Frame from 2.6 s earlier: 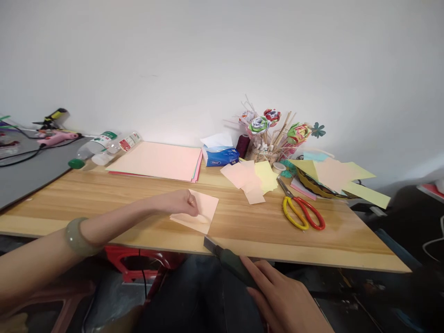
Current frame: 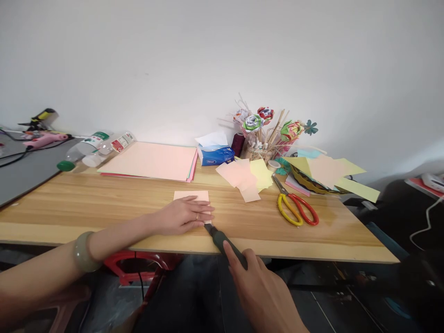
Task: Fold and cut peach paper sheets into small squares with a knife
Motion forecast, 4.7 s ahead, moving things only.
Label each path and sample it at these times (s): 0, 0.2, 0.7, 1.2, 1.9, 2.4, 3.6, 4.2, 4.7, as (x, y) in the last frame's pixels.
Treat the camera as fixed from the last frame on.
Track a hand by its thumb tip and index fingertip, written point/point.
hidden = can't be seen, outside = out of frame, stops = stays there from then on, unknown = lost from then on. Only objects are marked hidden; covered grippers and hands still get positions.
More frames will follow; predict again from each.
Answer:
left hand: (203, 224)/(215, 221) (206, 217)/(216, 214) (205, 210)/(213, 197) (213, 210)/(220, 196) (210, 205)/(211, 189) (210, 206)/(210, 191) unknown
right hand: (245, 271)/(226, 243) (240, 269)/(226, 243) (239, 266)/(227, 241) (243, 272)/(226, 243) (240, 268)/(226, 241) (245, 270)/(230, 243) (251, 283)/(229, 245) (249, 276)/(228, 242) (249, 265)/(227, 236)

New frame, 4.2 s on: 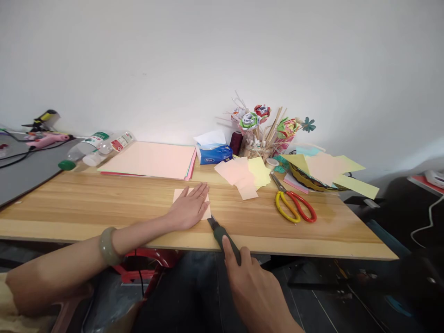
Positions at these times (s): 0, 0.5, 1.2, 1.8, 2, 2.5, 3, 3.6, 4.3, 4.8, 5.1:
dark green utility knife: (222, 237) (221, 232) (221, 225) (221, 219) (220, 216) (220, 216) (219, 211) (217, 199) (229, 188) stops
peach paper sheet: (191, 204) (191, 205) (192, 205) (191, 205) (191, 204) (191, 205) (192, 204) (192, 204) (189, 203) (187, 179) (188, 174)
left hand: (208, 202)/(210, 188) (208, 202)/(210, 188) (208, 202)/(209, 187) (207, 202)/(207, 186) (207, 202)/(206, 184) (207, 202)/(206, 186) (206, 202)/(205, 186) (206, 201)/(205, 185) (185, 206)/(190, 183) (182, 179)/(182, 181) (176, 173)/(185, 162)
right hand: (245, 271)/(225, 238) (246, 261)/(224, 233) (242, 249)/(222, 223) (237, 239)/(221, 216) (237, 236)/(220, 214) (235, 237)/(221, 214) (232, 228)/(220, 208) (228, 212)/(219, 197) (200, 197)/(203, 187) (197, 187)/(200, 179) (205, 179)/(207, 172)

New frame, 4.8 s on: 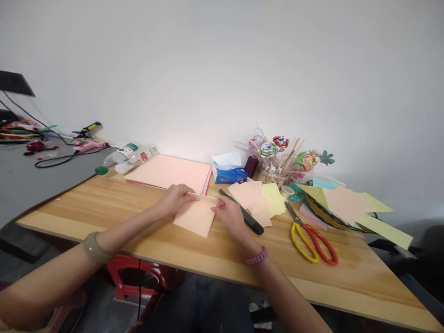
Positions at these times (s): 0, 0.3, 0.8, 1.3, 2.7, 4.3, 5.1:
peach paper sheet: (202, 198) (206, 194) (217, 255) (218, 253) (221, 259) hidden hidden
left hand: (198, 198)/(197, 199) (195, 192)/(204, 183) (199, 279)/(211, 261) (194, 277)/(205, 276) (198, 266)/(213, 262) unknown
right hand: (210, 206)/(214, 199) (221, 201)/(222, 194) (244, 275)/(235, 274) (239, 284)/(230, 274) (248, 277)/(236, 271) unknown

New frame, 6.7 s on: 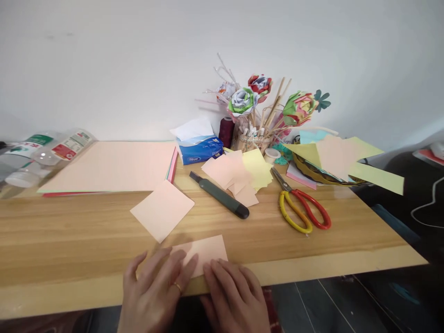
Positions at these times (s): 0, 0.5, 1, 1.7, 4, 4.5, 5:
dark green utility knife: (220, 195) (220, 195) (220, 195) (220, 195) hidden hidden (240, 323)
peach paper sheet: (201, 256) (199, 260) (193, 263) (196, 263) (198, 263) (201, 254) (203, 254)
left hand: (180, 275)/(197, 261) (167, 304)/(193, 282) (142, 310)/(174, 294) (171, 282)/(203, 280) (196, 294)/(204, 263) (207, 264)/(218, 248) (210, 275)/(220, 240)
right hand: (206, 292)/(203, 269) (225, 296)/(211, 274) (219, 285)/(219, 270) (222, 282)/(220, 253) unknown

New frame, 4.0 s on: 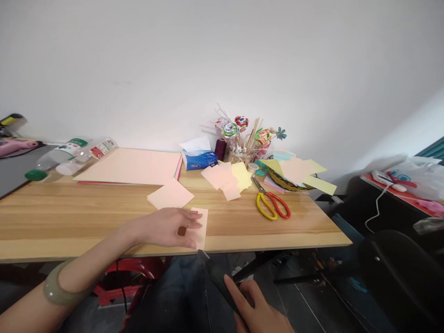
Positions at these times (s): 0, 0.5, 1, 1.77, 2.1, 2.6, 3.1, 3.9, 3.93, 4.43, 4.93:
dark green utility knife: hidden hidden (223, 276) (225, 269) (225, 264) (221, 254) (222, 248) (221, 241) (221, 240) (221, 235) (220, 230)
left hand: (196, 244)/(201, 232) (202, 233)/(211, 226) (204, 239)/(212, 219) (205, 240)/(212, 220) (204, 238)/(209, 219) (204, 233)/(209, 215) (204, 230)/(209, 210) (204, 230)/(207, 210) (204, 230)/(207, 209) (205, 230)/(205, 205) unknown

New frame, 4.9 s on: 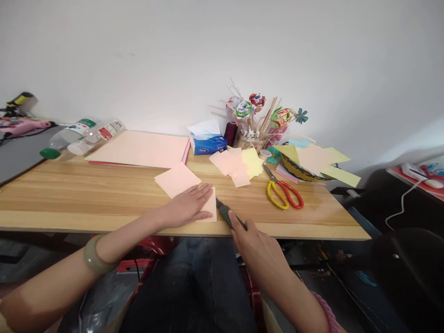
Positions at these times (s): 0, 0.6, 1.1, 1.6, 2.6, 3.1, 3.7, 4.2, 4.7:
dark green utility knife: (228, 216) (227, 207) (252, 199) (289, 206) (282, 177) (286, 188) stops
peach paper sheet: hidden hidden (207, 205) (210, 199) (225, 161) stops
peach paper square: (178, 180) (178, 180) (178, 180) (178, 180) (180, 176) (180, 170) (184, 179) (191, 195) (193, 213)
right hand: (238, 234)/(231, 213) (234, 223)/(230, 204) (257, 214)/(256, 195) (293, 224)/(291, 204) (280, 182)/(286, 175) (208, 178)/(209, 163) (215, 189)/(211, 184) (218, 205)/(211, 204) (220, 224)/(207, 225)

